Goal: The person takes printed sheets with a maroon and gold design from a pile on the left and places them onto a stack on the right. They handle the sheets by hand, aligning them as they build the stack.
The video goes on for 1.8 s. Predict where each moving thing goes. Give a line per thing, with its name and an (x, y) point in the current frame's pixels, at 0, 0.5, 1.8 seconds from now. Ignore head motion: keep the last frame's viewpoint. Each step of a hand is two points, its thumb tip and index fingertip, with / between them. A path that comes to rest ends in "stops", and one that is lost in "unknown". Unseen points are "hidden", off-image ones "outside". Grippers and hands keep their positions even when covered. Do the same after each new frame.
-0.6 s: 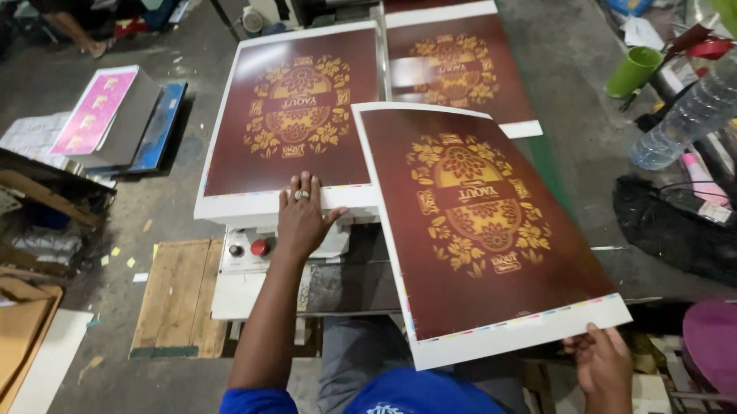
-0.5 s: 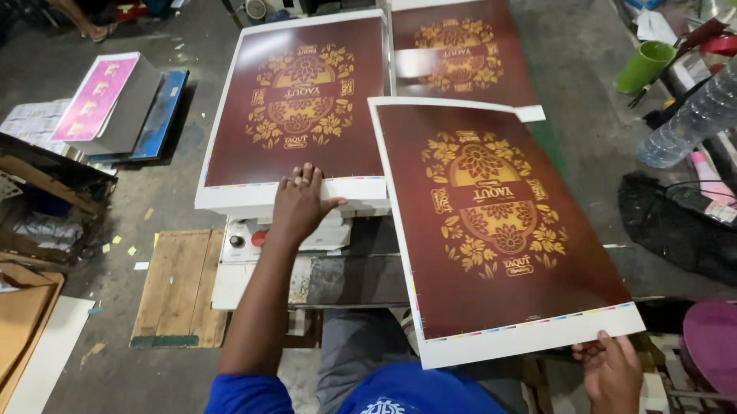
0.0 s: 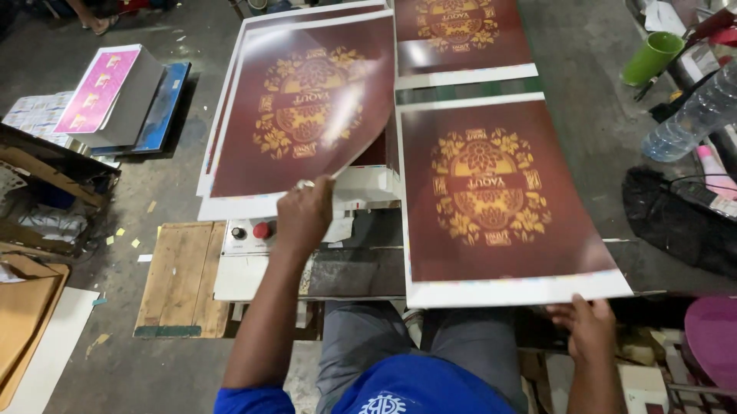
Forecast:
maroon and gold printed sheet: (489, 187) (484, 134) (484, 134)
maroon and gold printed sheet: (309, 103) (320, 124) (506, 207)
left hand: (327, 183)/(328, 184) (353, 223)/(353, 214) (346, 203)/(326, 173)
right hand: (576, 295)/(576, 287) (551, 231)/(553, 224) (600, 315)/(600, 307)

